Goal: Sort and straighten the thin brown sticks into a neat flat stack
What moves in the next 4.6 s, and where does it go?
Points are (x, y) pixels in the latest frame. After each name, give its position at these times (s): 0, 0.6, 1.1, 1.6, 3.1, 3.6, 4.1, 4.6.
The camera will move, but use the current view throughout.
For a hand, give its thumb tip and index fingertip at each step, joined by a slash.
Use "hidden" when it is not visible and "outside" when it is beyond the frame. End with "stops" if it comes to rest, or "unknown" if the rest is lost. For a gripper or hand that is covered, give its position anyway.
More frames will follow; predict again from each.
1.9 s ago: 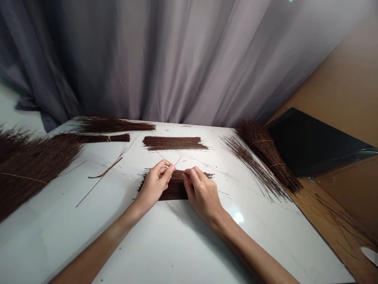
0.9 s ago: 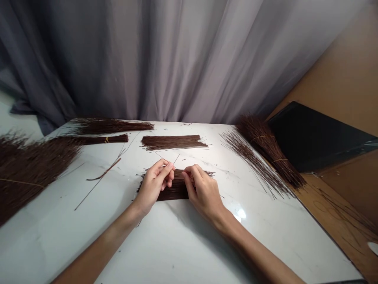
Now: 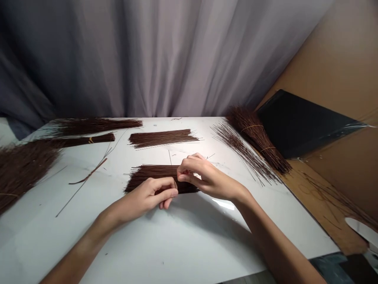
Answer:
thin brown stick pair: (176, 183) (177, 185) (181, 185) (177, 179) (177, 183) (174, 176) (160, 167) (170, 171)
left hand: (178, 188)/(169, 202) (178, 184)/(174, 194) (181, 184)/(179, 195) (177, 176)/(175, 187) (180, 182)/(171, 191) (176, 176)/(171, 185) (164, 160)/(160, 169) (167, 165)/(168, 174)
right hand: (180, 175)/(182, 180) (181, 173)/(183, 178) (186, 179)/(187, 183) (190, 180)/(192, 185) (189, 172)/(185, 176) (199, 160)/(191, 149) (173, 182)/(172, 170) (182, 176)/(177, 178)

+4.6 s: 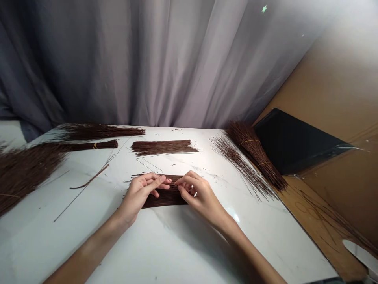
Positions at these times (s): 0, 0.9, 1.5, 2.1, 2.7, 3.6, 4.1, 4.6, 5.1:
thin brown stick pair: (169, 181) (249, 165) (245, 166) hidden hidden hidden hidden hidden hidden
left hand: (167, 175)/(167, 184) (165, 185)/(165, 187) (163, 183)/(162, 188) (161, 179)/(162, 183) (158, 177)/(159, 183) (154, 174)/(158, 178) (160, 172)/(159, 179) stops
right hand: (181, 187)/(175, 189) (252, 165)/(248, 163) (246, 165)/(246, 165) (186, 155)/(187, 154) (175, 157)/(175, 154) (180, 149)/(180, 152) (174, 180)/(170, 182) stops

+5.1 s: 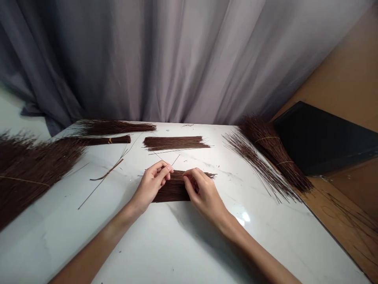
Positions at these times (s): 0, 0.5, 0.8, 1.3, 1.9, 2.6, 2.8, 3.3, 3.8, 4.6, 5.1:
thin brown stick: (171, 166) (190, 192) (183, 179) (193, 194) (190, 191) (186, 183) (185, 182) (186, 185) (186, 188) (186, 185) (185, 181)
left hand: (172, 166)/(172, 174) (191, 192)/(185, 204) (186, 179)/(182, 189) (193, 192)/(189, 203) (193, 191)/(188, 201) (189, 181)/(185, 189) (187, 178)/(183, 188) (188, 186)/(182, 193) (189, 187)/(183, 193) (188, 185)/(184, 192) (188, 180)/(184, 186)
right hand: (187, 178)/(184, 181) (193, 174)/(192, 178) (199, 185)/(197, 190) (196, 176)/(197, 180) (197, 178)/(199, 183) (206, 179)/(200, 182) (200, 182)/(196, 186) (202, 179)/(197, 179) (200, 176)/(192, 176) (201, 176)/(194, 177) (204, 174)/(202, 161)

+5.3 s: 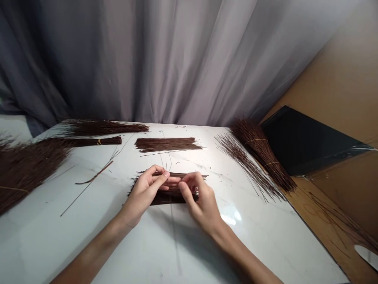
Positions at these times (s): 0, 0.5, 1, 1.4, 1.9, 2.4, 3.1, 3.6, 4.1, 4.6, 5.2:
left hand: (172, 171)/(169, 178) (169, 170)/(170, 180) (169, 170)/(170, 180) (168, 170)/(169, 179) (171, 173)/(176, 178) (171, 175)/(173, 181) (177, 178)/(177, 182) (177, 179)/(178, 181) (176, 179)/(176, 182) (174, 176)/(177, 183) (174, 175)/(175, 183)
right hand: (183, 183)/(185, 184) (178, 186)/(182, 202) (178, 184)/(183, 200) (178, 184)/(182, 200) (179, 185)/(185, 201) (179, 185)/(184, 200) (179, 184)/(183, 200) (179, 186)/(182, 202) (179, 187)/(180, 203) (180, 187)/(184, 202) (180, 189)/(184, 198)

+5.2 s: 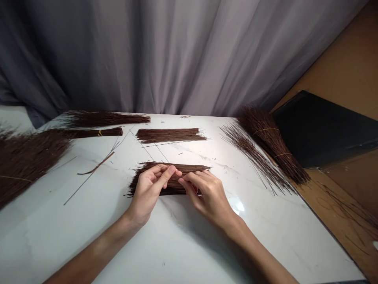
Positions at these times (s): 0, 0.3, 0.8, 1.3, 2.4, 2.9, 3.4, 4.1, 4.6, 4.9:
thin brown stick: (174, 168) (175, 167) (174, 166) (176, 166) (179, 168) (181, 166) (260, 158) (263, 160) (260, 159) (258, 158)
left hand: (176, 166)/(177, 174) (176, 166)/(179, 172) (174, 164)/(180, 169) (176, 166)/(177, 170) (176, 167)/(178, 175) (171, 163)/(174, 169) (172, 175)/(174, 177) stops
right hand: (182, 180)/(187, 190) (183, 179)/(185, 188) (187, 175)/(184, 179) (187, 176)/(182, 175) (185, 174)/(185, 181) (188, 171)/(188, 180) (264, 155)/(261, 158) (264, 159)/(265, 159) (261, 158)/(262, 158) (259, 157)/(260, 157)

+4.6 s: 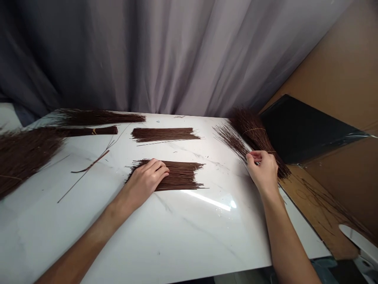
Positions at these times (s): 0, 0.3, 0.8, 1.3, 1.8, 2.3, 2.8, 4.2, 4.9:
right hand: (249, 155)/(250, 155) (247, 154)/(248, 155) (245, 155)/(246, 154) (244, 155)/(245, 154) (240, 155)/(240, 155) (179, 143)/(178, 142) (173, 144)/(174, 144) (174, 145)/(176, 145) (176, 148)/(179, 150)

